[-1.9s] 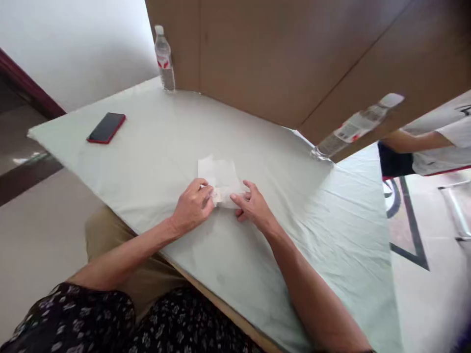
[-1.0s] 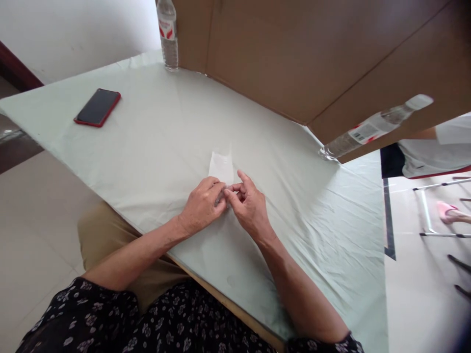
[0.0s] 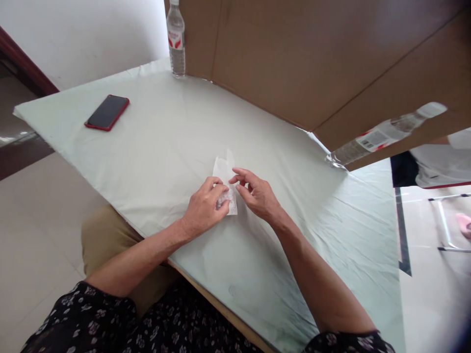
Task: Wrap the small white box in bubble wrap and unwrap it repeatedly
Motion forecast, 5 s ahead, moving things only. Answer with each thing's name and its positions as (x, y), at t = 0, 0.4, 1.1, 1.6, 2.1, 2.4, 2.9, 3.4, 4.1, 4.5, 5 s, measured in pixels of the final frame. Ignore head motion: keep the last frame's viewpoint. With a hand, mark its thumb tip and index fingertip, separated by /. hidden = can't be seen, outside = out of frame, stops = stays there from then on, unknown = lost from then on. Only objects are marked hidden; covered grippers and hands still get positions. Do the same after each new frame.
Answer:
small white box with red logo: (222, 200) hidden hidden (223, 201) (220, 199) (221, 203) (219, 211) (224, 206) stops
bubble wrap sheet: (225, 183) (226, 183) (225, 179) (228, 185) (228, 195) (227, 209) (222, 211) (228, 196) (224, 195) stops
left hand: (223, 199)/(229, 191) (224, 199)/(233, 193) (224, 199)/(233, 193) (223, 200)/(231, 192) (221, 197)/(214, 192) (218, 200)/(221, 193) (220, 209)/(224, 196) (226, 189)/(215, 198) (228, 203)/(231, 184) (232, 202)/(231, 185) (224, 197)/(225, 182)
right hand: (239, 186)/(230, 171) (241, 179)/(235, 170) (221, 165)/(226, 167) (226, 168)/(227, 173) (229, 189)/(226, 195) (231, 209)/(220, 204) (229, 216)/(218, 208) (225, 206)/(230, 172) (224, 203)/(223, 190) (227, 203)/(228, 173) (224, 201)/(230, 175)

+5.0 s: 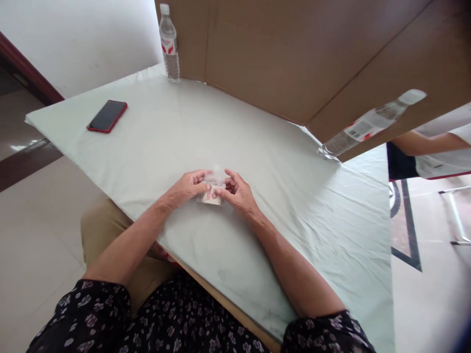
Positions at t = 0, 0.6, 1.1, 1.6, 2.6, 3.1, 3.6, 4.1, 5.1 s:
small white box with red logo: (212, 196) (214, 194) (211, 194) (215, 193) (217, 182) (215, 182) (214, 180) (212, 179) (211, 188)
bubble wrap sheet: (213, 186) (213, 189) (210, 194) (215, 193) (217, 182) (215, 181) (215, 180) (212, 179) (220, 174)
left hand: (213, 187)/(216, 174) (214, 186)/(216, 172) (214, 183)/(216, 184) (214, 183)/(217, 185) (210, 189)/(212, 163) (209, 191)/(210, 162) (208, 187)/(206, 160) (213, 186)/(209, 163) (217, 188)/(215, 170)
right hand: (213, 191)/(221, 169) (214, 167)/(215, 158) (217, 190)/(210, 190) (213, 203)/(217, 174) (218, 190)/(223, 164) (218, 190)/(219, 167) (222, 181)/(218, 177) (218, 175)/(215, 180) (230, 132)/(225, 137)

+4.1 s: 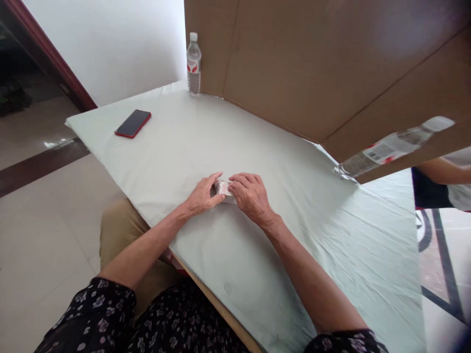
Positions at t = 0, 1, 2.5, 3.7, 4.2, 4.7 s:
small white box with red logo: (224, 189) (222, 198) stops
bubble wrap sheet: (224, 189) (232, 185) (235, 185) (228, 188) (223, 198) (223, 199)
left hand: (224, 196)/(222, 173) (228, 198)/(227, 180) (216, 186)/(212, 190) (213, 193)/(217, 172) (211, 196)/(214, 194) (217, 217)/(223, 187)
right hand: (230, 186)/(226, 191) (245, 146)/(239, 150) (251, 179)/(255, 184) (237, 195)/(237, 182) (238, 246)/(229, 241) (223, 211)/(225, 188)

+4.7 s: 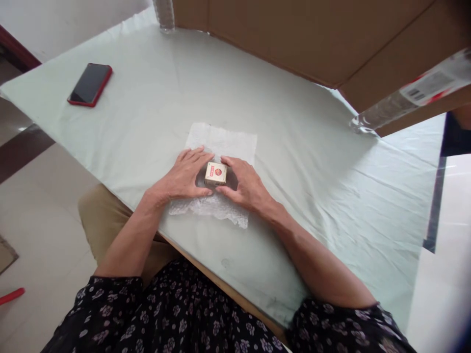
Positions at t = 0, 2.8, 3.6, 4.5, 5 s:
small white box with red logo: (216, 175) (216, 175) (218, 163) stops
left hand: (211, 193)/(217, 158) (199, 173)/(208, 142) (209, 185)/(215, 143) (207, 183)/(212, 147) (202, 210)/(211, 195)

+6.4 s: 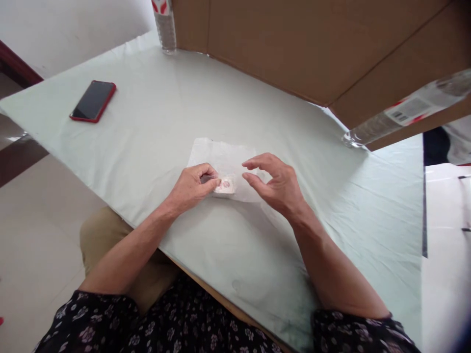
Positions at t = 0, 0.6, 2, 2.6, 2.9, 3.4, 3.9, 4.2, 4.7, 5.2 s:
small white box with red logo: (224, 185) (210, 185) (209, 186) (212, 187) (214, 185) (219, 185) (224, 185) (228, 190) stops
bubble wrap sheet: (224, 170) (221, 166) (222, 164) (225, 163) (223, 164) (231, 163) (234, 170) stops
left hand: (219, 180)/(215, 183) (196, 181)/(201, 171) (204, 181)/(198, 186) (205, 181)/(194, 185) (208, 179)/(205, 180) (213, 182)/(221, 180) (218, 185)/(223, 185) (219, 189)/(226, 188) (221, 189)/(227, 187) (220, 191)/(231, 186)
right hand: (243, 175)/(239, 169) (225, 192)/(217, 187) (224, 188)/(214, 183) (225, 188)/(214, 184) (224, 189)/(215, 180) (225, 195)/(218, 187) (259, 188)/(258, 185) (257, 188)/(265, 174) (244, 181)/(255, 166) (241, 186)/(253, 160)

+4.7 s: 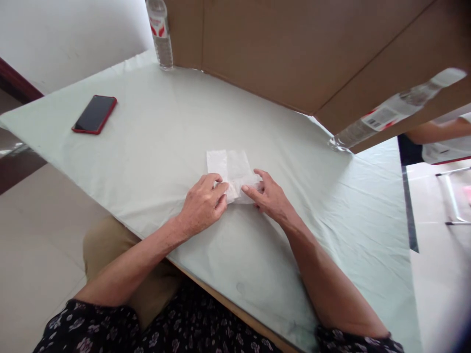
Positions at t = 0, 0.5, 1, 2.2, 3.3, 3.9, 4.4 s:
left hand: (221, 193)/(227, 191) (220, 195)/(230, 190) (221, 195)/(231, 192) (224, 193)/(224, 186) (227, 193)/(233, 187) (227, 193)/(234, 176) (226, 193)/(238, 176)
right hand: (242, 185)/(251, 171) (239, 190)/(250, 165) (236, 185)/(249, 161) (235, 201)/(230, 170) (243, 176)/(242, 163) (234, 166)/(237, 159) (227, 166)/(228, 160)

